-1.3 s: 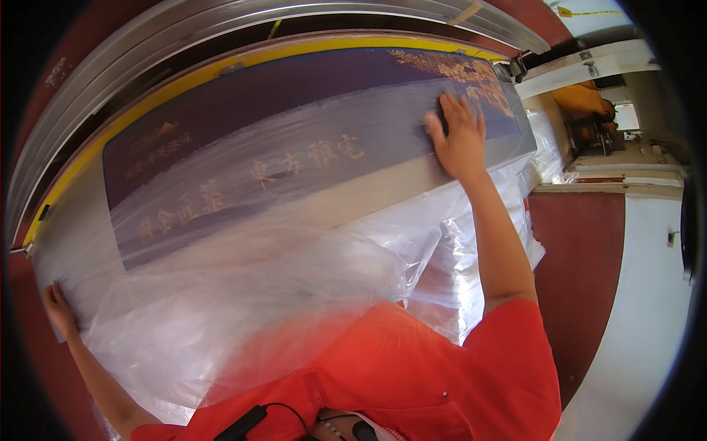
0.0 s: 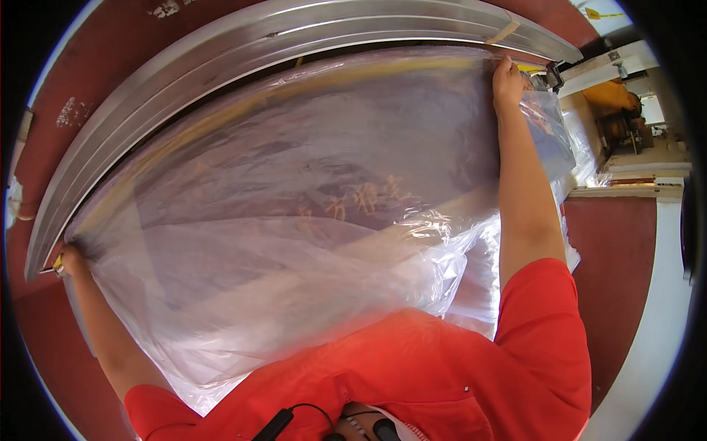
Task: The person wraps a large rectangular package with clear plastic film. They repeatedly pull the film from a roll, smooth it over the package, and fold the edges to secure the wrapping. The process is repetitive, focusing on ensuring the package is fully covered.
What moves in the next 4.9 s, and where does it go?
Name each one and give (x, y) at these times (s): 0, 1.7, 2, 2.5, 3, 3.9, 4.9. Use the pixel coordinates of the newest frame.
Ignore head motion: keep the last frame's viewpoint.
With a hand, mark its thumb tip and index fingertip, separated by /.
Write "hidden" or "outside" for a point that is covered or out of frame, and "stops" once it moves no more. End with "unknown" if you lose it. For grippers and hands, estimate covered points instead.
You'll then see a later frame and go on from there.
clear plastic film sheet: (298, 204) (393, 254) (396, 253) (335, 259) (371, 177) (327, 268) (216, 308)
left hand: (64, 242)/(68, 250) (439, 119)/(421, 127) (431, 122)/(423, 119) (85, 356)/(85, 354) (79, 226)/(77, 230) (83, 278)/(77, 275) (89, 267)/(95, 265)
right hand: (505, 57)/(506, 65) (400, 266)/(414, 222) (403, 257)/(412, 219) (327, 230)/(335, 207) unknown

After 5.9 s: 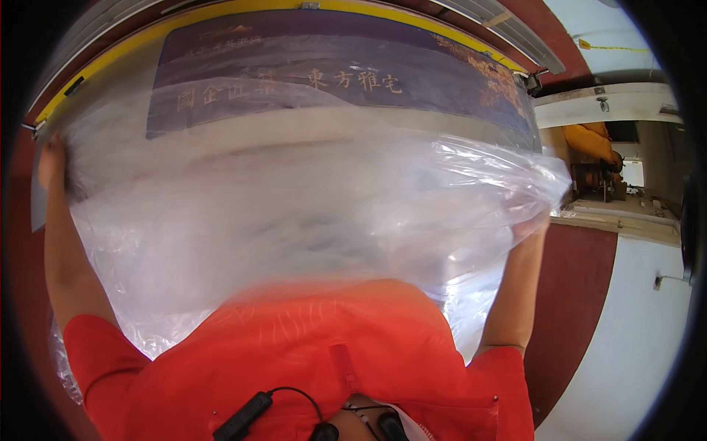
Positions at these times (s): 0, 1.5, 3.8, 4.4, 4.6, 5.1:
clear plastic film sheet: (304, 193) (307, 146) (324, 138) (246, 190) (245, 186) (265, 182)
right hand: (565, 186)/(552, 171) (449, 49)/(451, 51) (433, 89)/(444, 64) (411, 251)/(412, 227) (461, 210)/(457, 205) (440, 85)/(444, 52)

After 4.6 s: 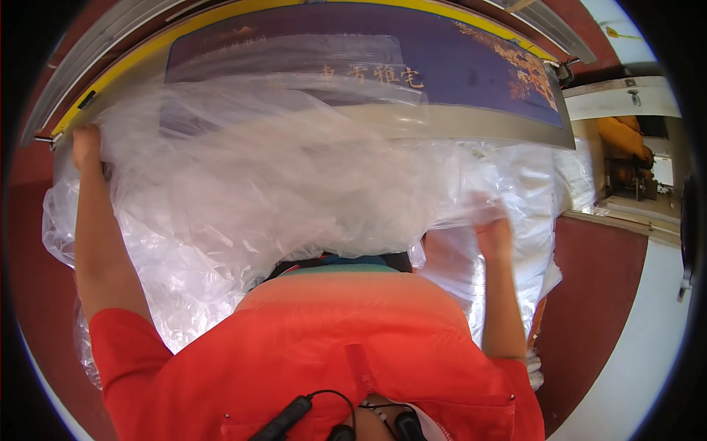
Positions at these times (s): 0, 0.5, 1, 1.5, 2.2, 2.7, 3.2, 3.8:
clear plastic film sheet: (265, 187) (292, 178) (265, 170) (260, 177) (286, 124) (278, 127) (269, 129) (290, 216)
left hand: (89, 123)/(86, 129) (94, 127)/(90, 131) (85, 159)/(83, 167) (67, 198)/(72, 200) (113, 64)/(106, 80) (100, 82)/(106, 89) (73, 130)/(79, 129) (314, 85)/(305, 82)
right hand: (491, 212)/(486, 206) (465, 80)/(467, 42) (416, 60)/(424, 52) (385, 38)/(398, 34) (443, 4)/(455, 17) (462, 14)/(462, 21) (412, 5)/(411, 16) (357, 107)/(377, 102)

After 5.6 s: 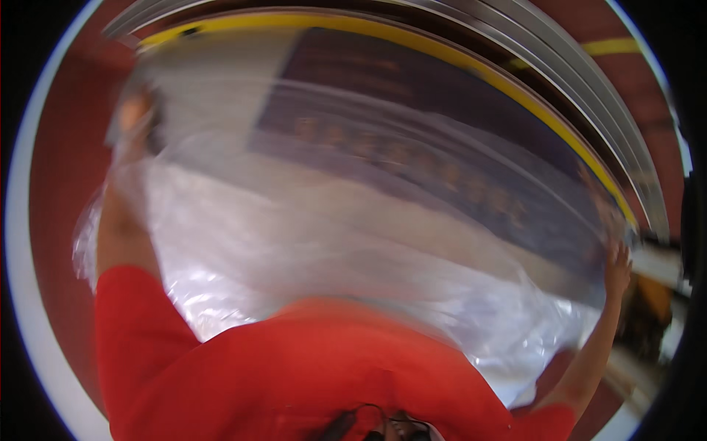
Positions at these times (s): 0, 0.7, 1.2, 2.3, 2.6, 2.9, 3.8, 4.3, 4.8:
clear plastic film sheet: (337, 215) (262, 200) (285, 251) (392, 228) (388, 223) (394, 229) (403, 177) (401, 183) (385, 206)
left hand: (148, 95)/(146, 86) (158, 72)/(159, 79) (162, 65)/(159, 67) (151, 79)/(146, 86) (147, 82)/(145, 87) (83, 125)/(95, 116) (195, 18)/(191, 31) (196, 13)/(203, 16) (242, 13)/(251, 3)
right hand: (614, 258)/(621, 243) (303, 313)/(325, 266) (536, 440)/(512, 380) (557, 250)/(586, 228) (536, 196)/(563, 170) (564, 161)/(571, 154) (607, 169)/(604, 178) (610, 171)/(600, 171) (535, 148)/(531, 153)

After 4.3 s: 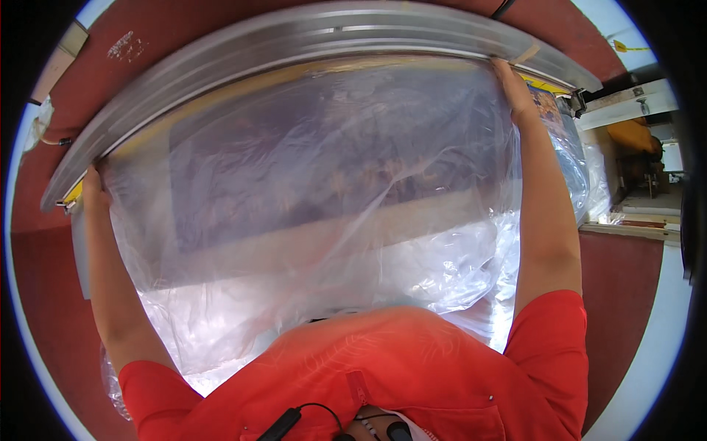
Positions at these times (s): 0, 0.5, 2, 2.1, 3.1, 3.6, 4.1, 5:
clear plastic film sheet: (315, 204) (309, 237) (296, 260) (294, 261) (262, 224) (232, 240) (264, 251) (197, 352)
left hand: (90, 161)/(96, 160) (120, 148)/(123, 133) (89, 300)/(92, 301) (89, 305)/(93, 306) (106, 159)/(113, 163) (115, 371)/(118, 369) (256, 315)/(253, 305) (263, 328)/(259, 318)
right hand: (495, 61)/(489, 68) (399, 99)/(401, 104) (435, 87)/(445, 83) (436, 85)/(446, 84) (491, 59)/(475, 65) (468, 51)/(459, 58) (508, 211)/(505, 204) (490, 247)/(502, 238)

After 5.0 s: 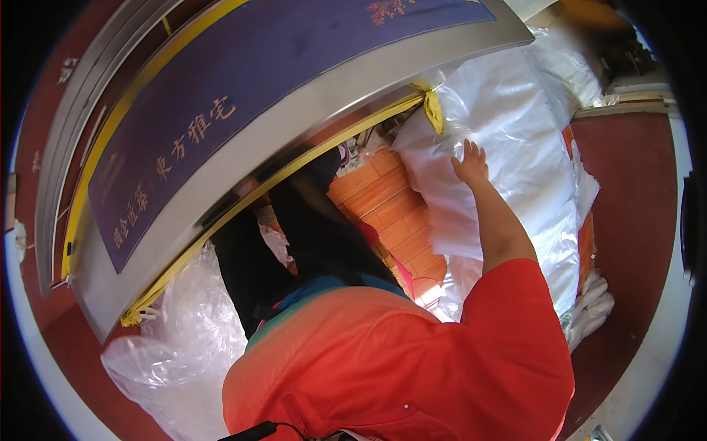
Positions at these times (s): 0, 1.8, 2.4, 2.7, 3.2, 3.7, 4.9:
clear plastic film sheet: (497, 154) (313, 153) (179, 197) (202, 206) (246, 164) (249, 159) (161, 205)
clear plastic film sheet: hidden hidden hidden hidden hidden (527, 213) (406, 160)
left hand: (234, 317)/(231, 309) (99, 283)/(92, 274) (67, 332)/(57, 317) (95, 272)/(84, 268) (138, 242)/(117, 218) (113, 242)/(101, 220) (180, 304)/(174, 289)
right hand: (456, 158)/(469, 144) (405, 31)/(412, 2) (372, 2)/outside (383, 4)/outside (459, 4)/outside (506, 267)/(515, 257) outside/(468, 23)

